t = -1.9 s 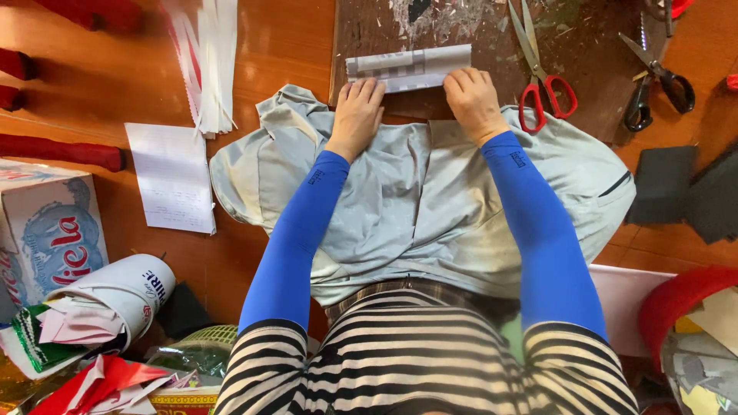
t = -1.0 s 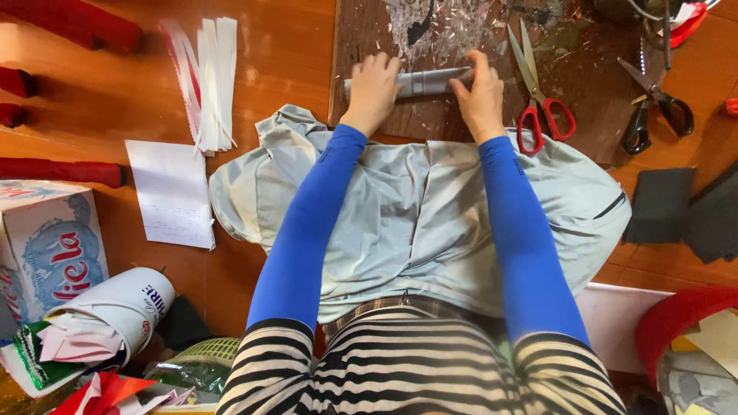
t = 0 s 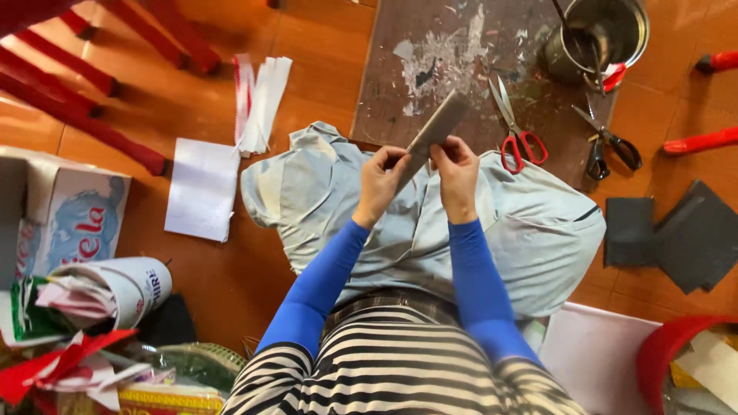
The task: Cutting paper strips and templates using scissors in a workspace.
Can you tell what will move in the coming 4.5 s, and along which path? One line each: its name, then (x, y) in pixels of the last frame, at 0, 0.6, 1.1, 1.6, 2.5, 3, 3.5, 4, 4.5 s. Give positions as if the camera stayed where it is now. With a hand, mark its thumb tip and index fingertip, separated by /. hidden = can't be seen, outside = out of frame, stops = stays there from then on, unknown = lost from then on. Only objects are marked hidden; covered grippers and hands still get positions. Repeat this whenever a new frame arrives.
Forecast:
folded grey paper strip: (429, 138) (370, 192) (372, 198) (371, 201) (378, 206) (394, 194) (411, 173) (413, 165) (406, 161)
left hand: (408, 159)/(405, 156) (360, 199)/(355, 194) (359, 201)/(362, 193) (360, 201)/(359, 196) (362, 209)/(358, 204) (375, 190)/(376, 185) (374, 200)/(376, 193) (369, 209)/(372, 207) (367, 215)/(361, 217)
right hand: (434, 145)/(434, 140) (388, 183)/(390, 179) (388, 187)/(394, 185) (395, 185)/(392, 184) (378, 183)/(376, 186) (388, 174)/(388, 173) (390, 175)/(394, 170) (378, 186)/(382, 182) (370, 191)/(375, 187)

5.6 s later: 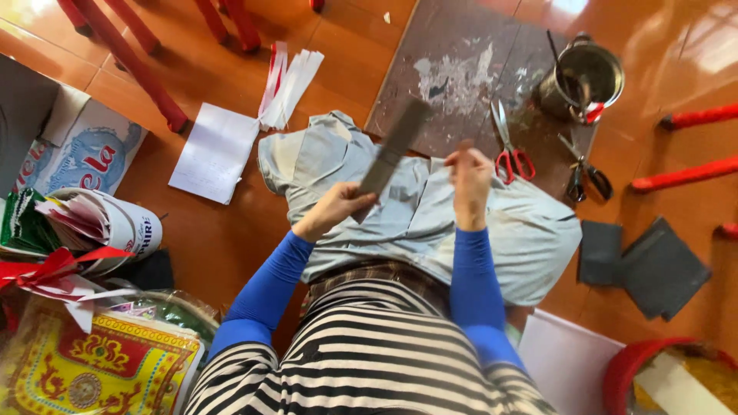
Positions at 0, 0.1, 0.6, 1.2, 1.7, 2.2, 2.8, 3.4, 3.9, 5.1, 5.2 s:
folded grey paper strip: (392, 154) (363, 132) (349, 153) (373, 136) (364, 118) (337, 127) (338, 125) (360, 159) (360, 155) (368, 111) (367, 109)
red-handled scissors: (507, 146) (507, 146) (507, 146) (507, 146) (507, 146) (521, 152) (408, 173) (418, 179) (421, 178) (403, 191) (397, 197)
left hand: (376, 202)/(376, 209) (373, 178)/(381, 181) (349, 142)/(362, 137) (378, 162)/(394, 144) (387, 158)/(390, 158) (354, 148)/(357, 144) (374, 131)/(379, 124) (406, 160)/(409, 155) (409, 163)/(411, 157) (388, 141)/(383, 130) (377, 136)/(381, 136)
right hand: (465, 146)/(449, 163) (416, 164)/(409, 170) (390, 184)/(390, 184) (412, 175)/(393, 179) (413, 160)/(410, 155) (521, 178)/(528, 150) (399, 197)/(398, 176) (408, 189)/(412, 174) (409, 194)/(413, 180) (395, 215)/(396, 204) (392, 219)/(392, 208)

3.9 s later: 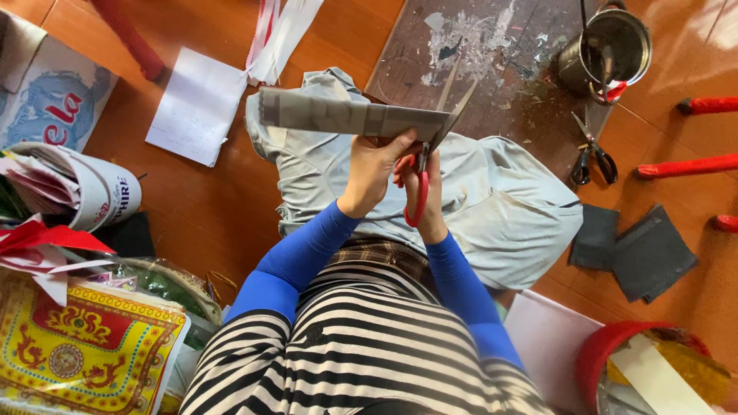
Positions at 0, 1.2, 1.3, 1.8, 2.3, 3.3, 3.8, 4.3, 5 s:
folded grey paper strip: (355, 118) (370, 65) (369, 62) (404, 64) (400, 54) (382, 85) (398, 99) (388, 112) (411, 144)
red-handled scissors: (424, 156) (403, 170) (395, 175) (394, 172) (397, 174) (387, 178) (390, 172) (411, 168) (410, 196)
left hand: (411, 134)/(413, 126) (389, 105)/(385, 91) (377, 98)/(382, 98) (382, 97)/(381, 110) (370, 86)/(368, 84) (368, 79)/(369, 85) (384, 100)/(379, 106) (390, 117)/(395, 126) (408, 137)/(413, 134)
right hand: (405, 165)/(411, 150) (388, 188)/(390, 176) (383, 192)/(384, 180) (385, 184)/(383, 174) (391, 180)/(392, 178) (382, 187)/(377, 187) (382, 175)/(381, 167) (398, 172)/(394, 164) (401, 194)/(397, 193)

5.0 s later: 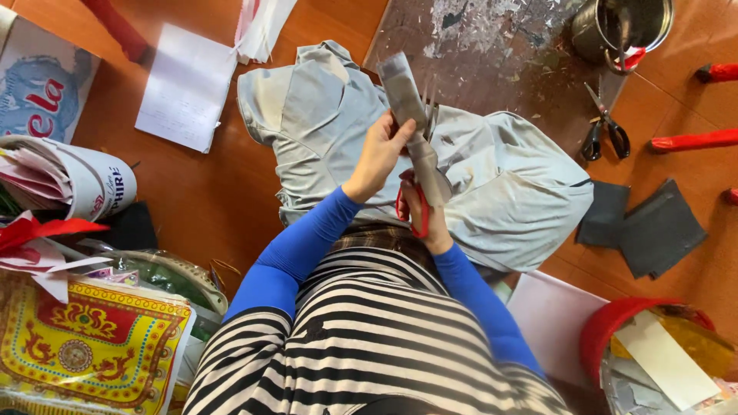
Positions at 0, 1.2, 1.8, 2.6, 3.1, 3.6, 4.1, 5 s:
folded grey paper strip: (414, 129) (416, 152) (424, 162) (422, 167) (420, 170) (407, 168) (385, 184) (399, 183)
red-handled scissors: (415, 184) (424, 178) (435, 179) (434, 152) (426, 188) (424, 178) (423, 177) (430, 186)
left hand: (411, 122)/(416, 118) (416, 138)/(414, 151) (422, 135)/(424, 131) (417, 118)/(418, 119) (425, 122)/(422, 115) (420, 119)/(417, 122) (416, 131)/(413, 135) (426, 144)/(427, 146)
right hand: (405, 182)/(401, 180) (412, 190)/(408, 183) (423, 184)/(410, 178) (410, 177)/(404, 189) (425, 168)/(412, 160) (413, 189)/(410, 183) (412, 189)/(407, 183) (417, 193)/(415, 190)

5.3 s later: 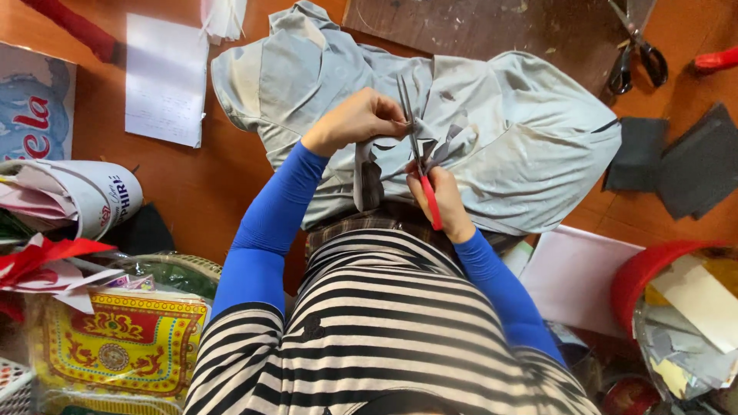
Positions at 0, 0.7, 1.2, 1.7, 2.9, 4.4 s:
folded grey paper strip: (369, 161) (378, 111) (342, 53) (395, 86) (401, 74) (406, 97)
red-handled scissors: (419, 161) (424, 148) (442, 142) (420, 150) (420, 160) (419, 159)
left hand: (403, 129)/(404, 129) (360, 48)/(366, 52) (364, 80)/(364, 70) (404, 102)/(407, 97) (394, 90)/(397, 78) (401, 105)/(404, 108)
right hand: (410, 176)/(409, 171) (394, 171)/(406, 140) (421, 153)/(424, 135) (407, 156)/(409, 147) (413, 172)/(411, 166) (405, 172)/(402, 156)

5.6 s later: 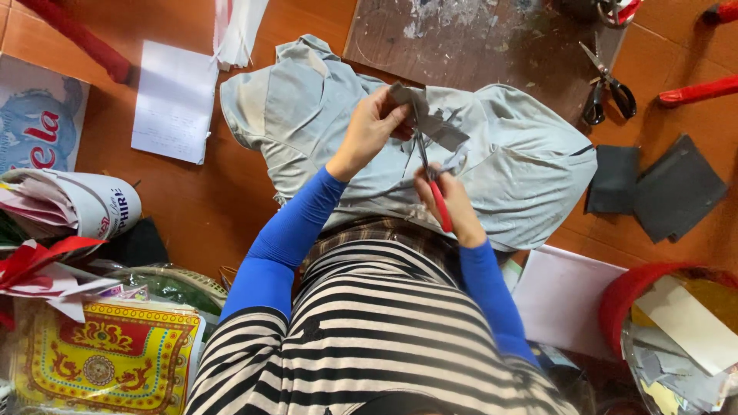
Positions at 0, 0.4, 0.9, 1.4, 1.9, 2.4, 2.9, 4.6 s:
folded grey paper strip: (422, 116) (360, 58) (276, 60) (205, 61) stops
red-handled scissors: (429, 171) (455, 195) (439, 159) (402, 163) (499, 110) (525, 99) stops
bunch of grey paper scraps: (450, 152) (450, 152) (450, 152) (450, 152) (450, 152) (478, 84) (470, 106) hidden
left hand: (407, 107)/(409, 104) (339, 69)/(336, 51) unknown
right hand: (419, 183)/(419, 179) (448, 214)/(449, 209) (433, 177)/(441, 172) (418, 195)/(393, 198) (487, 123)/(499, 124) (448, 130)/(460, 129) (436, 143)/(440, 138) (601, 124)/(595, 131)

